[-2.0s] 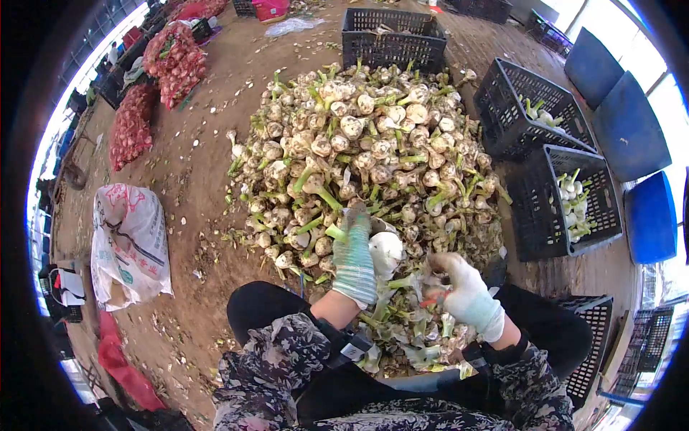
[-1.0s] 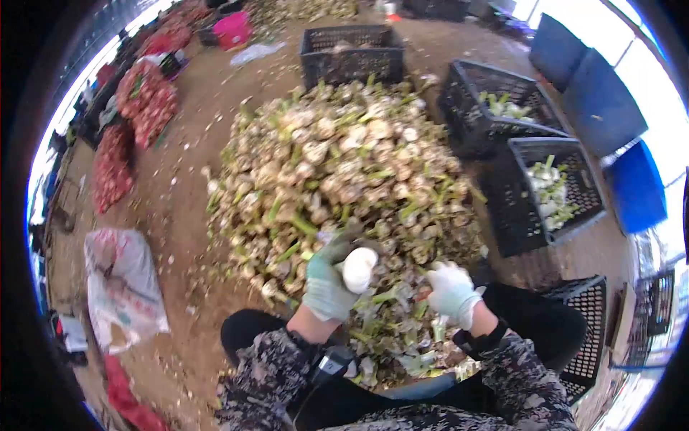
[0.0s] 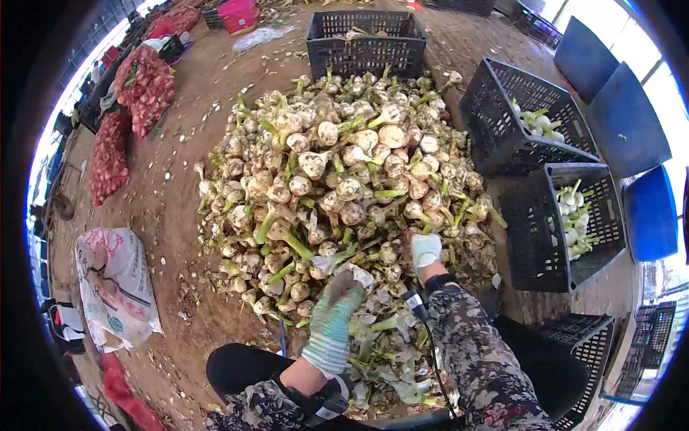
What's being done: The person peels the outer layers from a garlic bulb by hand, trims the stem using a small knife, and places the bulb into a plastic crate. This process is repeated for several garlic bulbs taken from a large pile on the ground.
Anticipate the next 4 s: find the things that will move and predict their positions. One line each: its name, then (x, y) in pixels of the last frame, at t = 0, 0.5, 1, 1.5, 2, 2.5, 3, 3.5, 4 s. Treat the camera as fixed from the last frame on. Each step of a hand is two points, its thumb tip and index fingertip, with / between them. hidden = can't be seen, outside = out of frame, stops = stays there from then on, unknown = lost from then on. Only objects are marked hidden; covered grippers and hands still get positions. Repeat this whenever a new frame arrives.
small red-handled knife: (409, 234) (410, 267) (410, 344) (408, 353) (417, 358) (471, 305) (421, 362) (432, 367) (430, 366)
garlic bulb with green stem: hidden (378, 346) (370, 333) (366, 331) (370, 338) (385, 361) (385, 360) (387, 353) (386, 359)
left hand: (354, 292)/(349, 276) (362, 324)/(382, 310) (392, 364)/(352, 301) (368, 341)/(363, 299) (385, 361)/(370, 309) (390, 389)/(390, 332) (392, 385)/(391, 323) (396, 383)/(392, 319) (397, 381)/(396, 328)
right hand: (414, 240)/(413, 242) (439, 327)/(418, 303) (412, 345)/(403, 312) (405, 345)/(404, 307) (413, 347)/(408, 326) (457, 308)/(453, 300) (409, 357)/(414, 327) (410, 364)/(415, 332) (415, 363)/(414, 337)

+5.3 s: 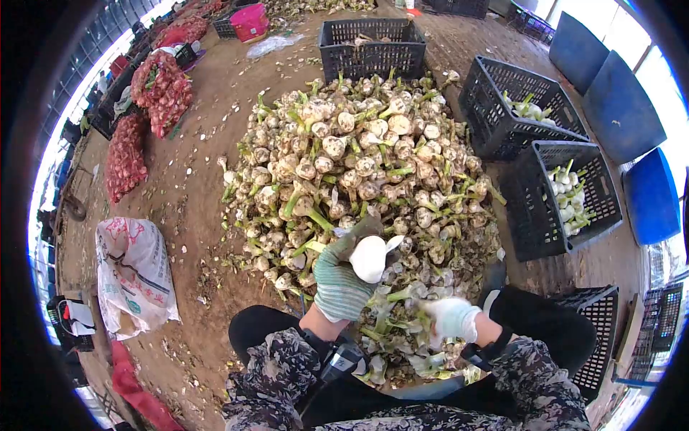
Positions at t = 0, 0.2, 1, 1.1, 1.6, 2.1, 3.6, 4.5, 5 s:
small red-handled knife: (431, 304) (429, 306) (507, 196) (505, 179) (483, 220) (448, 274) (430, 261) (451, 292) (401, 328)
garlic bulb with green stem: (369, 259) (381, 269) (493, 178) (521, 129) hidden hidden hidden hidden hidden
garlic bulb with green stem: hidden hidden hidden hidden hidden (411, 260) (400, 261) (407, 268) (381, 272)
left hand: (350, 237)/(372, 222) (366, 246)/(388, 224) (387, 232)/(390, 231) (379, 233)/(382, 232) (392, 253)/(391, 247) (395, 255)/(390, 241) (377, 247)/(401, 249) (402, 272)/(411, 247) (383, 258)/(389, 254)
right hand: (429, 315)/(422, 302) (427, 299)/(434, 268) (495, 191)/(481, 182) (507, 173)/(498, 160) (424, 220)/(434, 202) (444, 252)/(445, 238) (427, 258)/(420, 251) (448, 283)/(440, 256) (402, 316)/(397, 298)

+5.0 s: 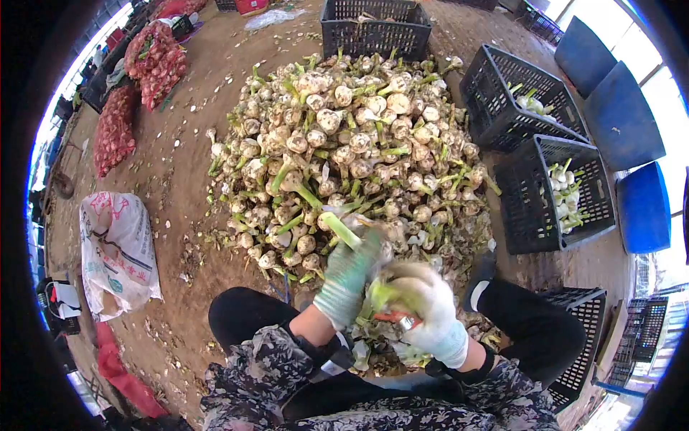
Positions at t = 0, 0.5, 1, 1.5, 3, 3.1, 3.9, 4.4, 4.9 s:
small red-handled knife: (395, 318) (427, 270) (405, 271) (417, 264) (381, 248) (400, 228) (423, 268) (406, 297) (422, 290)
garlic bulb with green stem: (375, 255) (390, 270) (390, 267) (386, 270) (373, 256) (375, 259) (375, 264) (388, 267) (385, 260)
left hand: (378, 240)/(383, 236) (387, 247)/(391, 239) (390, 241)/(388, 237) (384, 245)/(385, 241) (365, 244)/(365, 235) (367, 240)/(366, 227) (362, 233)/(372, 215) (382, 242)/(386, 203) (372, 231)/(387, 200)
right hand: (395, 304)/(392, 285) (426, 269)/(417, 260) (400, 267)/(404, 241) (414, 258)/(417, 243) (386, 242)/(392, 230) (395, 229)/(390, 222) (422, 264)/(422, 256) (404, 286)/(406, 251) (417, 273)/(427, 229)

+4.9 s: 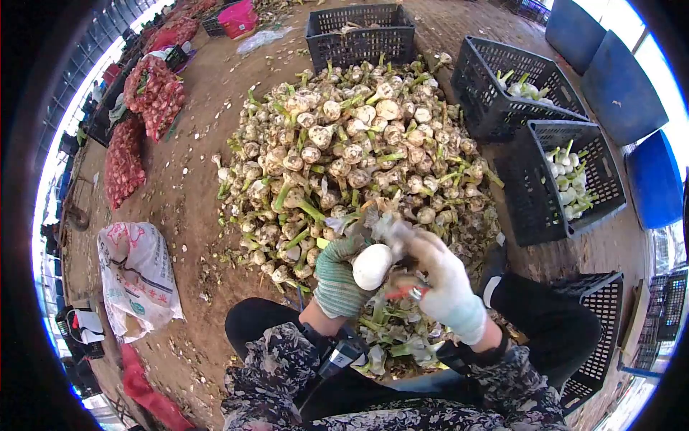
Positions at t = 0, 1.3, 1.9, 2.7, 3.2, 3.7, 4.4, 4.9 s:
small red-handled knife: (406, 293) (422, 217) (399, 256) (410, 253) (412, 260) (409, 265) (428, 287) (423, 256)
garlic bulb with green stem: hidden (401, 218) (369, 253) (377, 238) (376, 239) (375, 252) (380, 254) (392, 258)
left hand: (356, 240)/(372, 209) (367, 240)/(376, 239) (387, 277)/(357, 231) (385, 250)/(368, 220) (391, 254)/(372, 219) (390, 258)/(379, 231) (385, 277)/(377, 227) (394, 275)/(382, 227)
right hand: (401, 277)/(404, 234) (406, 223)/(401, 208) (396, 289)/(382, 252) (410, 251)/(401, 227) (404, 246)/(399, 233) (413, 253)/(401, 245) (416, 288)/(422, 265) (409, 253)/(414, 235)

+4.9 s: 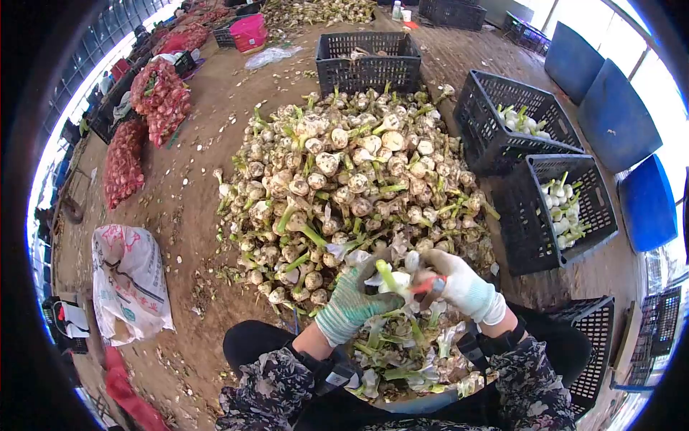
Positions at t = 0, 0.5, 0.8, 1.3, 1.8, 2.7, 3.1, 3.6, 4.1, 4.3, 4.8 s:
small red-handled knife: (427, 286) (427, 300) (439, 283) (404, 303) (391, 315) (421, 313) (402, 309) (433, 311) (432, 295) (557, 233) hidden
garlic bulb with green stem: (398, 287) (401, 282) (405, 288) (373, 291) (380, 293) (371, 287) (383, 291) (389, 287) (426, 302) (536, 226) hidden
left hand: (400, 302)/(389, 257) (406, 296)/(393, 257) (405, 300)/(391, 256) (361, 268)/(359, 246) (365, 263)/(368, 250) (362, 261)/(365, 243) (378, 264)/(382, 257) (389, 262)/(392, 252) (371, 253)/(370, 241) (369, 251)/(365, 241) (388, 269)/(383, 256)
right hand: (415, 282)/(418, 265) (425, 289)/(428, 269) (432, 281)/(429, 261) (407, 291)/(413, 266) (386, 307)/(394, 277) (419, 312)/(423, 297) (397, 301)/(403, 279) (430, 304)/(439, 271) (434, 297)/(425, 275) (551, 223)/(536, 208) (429, 177)/(434, 165)

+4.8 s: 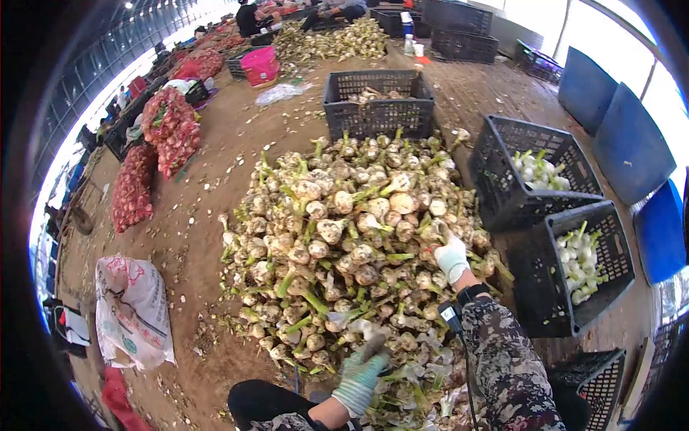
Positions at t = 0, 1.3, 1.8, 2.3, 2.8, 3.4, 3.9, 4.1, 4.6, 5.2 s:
small red-handled knife: hidden (407, 384) (423, 385) (422, 372) (408, 383) (428, 392) (420, 378) (424, 365) (432, 404) (422, 394)
small garlic bulb with short stem: hidden (381, 376) (392, 372) (399, 364) (387, 369) (397, 374) (391, 370) (393, 379) (398, 386) (400, 381)
left hand: (387, 356)/(384, 339) (392, 394)/(373, 355) (400, 385)/(392, 350) (388, 360)/(393, 349) (384, 368)/(379, 345) (382, 355)/(399, 364) (394, 380)/(393, 350) (385, 386)/(394, 358) (395, 405)/(400, 359) (399, 404)/(401, 357)
right hand: (439, 245)/(446, 231) (391, 400)/(401, 359) (417, 379)/(417, 357) (421, 370)/(413, 350) (405, 378)/(406, 363) (419, 390)/(417, 365) (415, 373)/(418, 364) (426, 361)/(425, 357) (419, 406)/(431, 366) (409, 392)/(411, 371)

